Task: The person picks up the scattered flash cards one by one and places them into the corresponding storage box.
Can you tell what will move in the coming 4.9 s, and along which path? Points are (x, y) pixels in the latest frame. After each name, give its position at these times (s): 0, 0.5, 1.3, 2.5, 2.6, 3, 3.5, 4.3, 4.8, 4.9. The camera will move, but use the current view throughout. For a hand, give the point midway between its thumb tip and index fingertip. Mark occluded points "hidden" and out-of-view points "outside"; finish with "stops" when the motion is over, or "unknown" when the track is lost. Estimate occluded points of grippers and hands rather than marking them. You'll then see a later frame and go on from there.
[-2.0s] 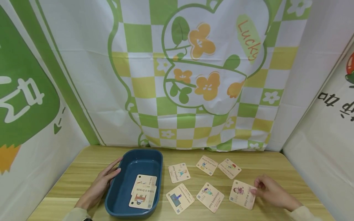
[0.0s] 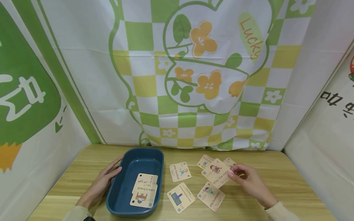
beige "play the violin" flash card: (217, 173) (207, 169) (195, 168) (170, 172) (169, 173) (162, 175) (158, 178) (150, 185) stops
right hand: (222, 172) (211, 169) (200, 167) (176, 170) (175, 171) (168, 172) (163, 176) (160, 181) stops

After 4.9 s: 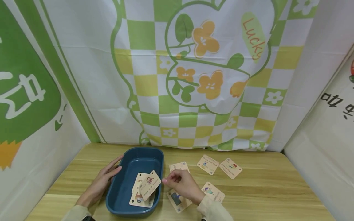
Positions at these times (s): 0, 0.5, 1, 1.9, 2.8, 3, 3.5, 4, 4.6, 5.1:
beige "play the violin" flash card: (149, 185) (149, 185) (141, 191) stops
beige "play badminton" flash card: (213, 194) (213, 194) (213, 194) (213, 194) (213, 194) (213, 194) (213, 194) (213, 198) (210, 198) (209, 200)
right hand: (160, 180) (158, 179) (156, 178) (174, 176) (206, 179) (208, 183) (210, 192) (209, 195) stops

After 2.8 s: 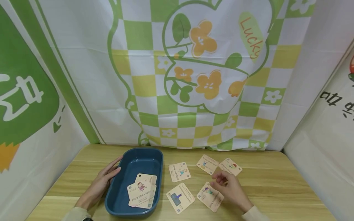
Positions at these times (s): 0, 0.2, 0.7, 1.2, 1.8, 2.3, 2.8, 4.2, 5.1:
beige "play badminton" flash card: (210, 196) (210, 196) (210, 196) (211, 197) (209, 197) (209, 197) (210, 197) (213, 186) (179, 174)
right hand: (206, 179) (207, 183) (210, 192) (208, 196) (208, 198) (209, 198) (211, 197) (218, 182) (186, 171)

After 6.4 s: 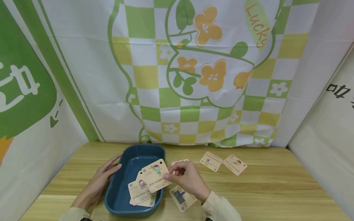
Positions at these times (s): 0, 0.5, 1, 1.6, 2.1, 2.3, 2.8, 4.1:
beige "play badminton" flash card: (157, 176) (158, 181) (156, 185) (155, 185) (155, 185) (155, 185) (153, 186) (143, 192)
right hand: (161, 174) (160, 176) (160, 176) (159, 179) (158, 183) (158, 183) (158, 184) (175, 173)

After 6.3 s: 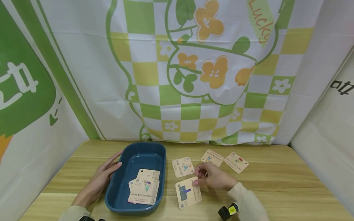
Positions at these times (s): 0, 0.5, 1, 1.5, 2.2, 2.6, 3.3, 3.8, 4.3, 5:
beige flash card with blackboard picture: (189, 192) (189, 186) (188, 160) (181, 159) (160, 163) (154, 166) (150, 179) (144, 183) stops
right hand: (190, 179) (192, 177) (194, 159) (189, 159) (168, 161) (162, 165) (159, 166) (161, 165) (183, 160) (223, 155)

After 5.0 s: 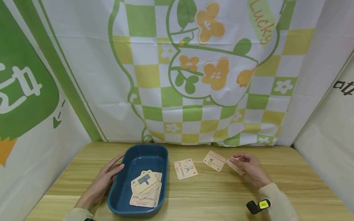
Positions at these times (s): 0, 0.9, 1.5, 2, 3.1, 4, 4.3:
beige flash card with red and green picture: (237, 166) (238, 163) (239, 164) (240, 166) (232, 161) (206, 163) (202, 165)
right hand: (225, 156) (236, 164) (238, 166) (243, 165) (234, 163) (210, 165) (206, 167)

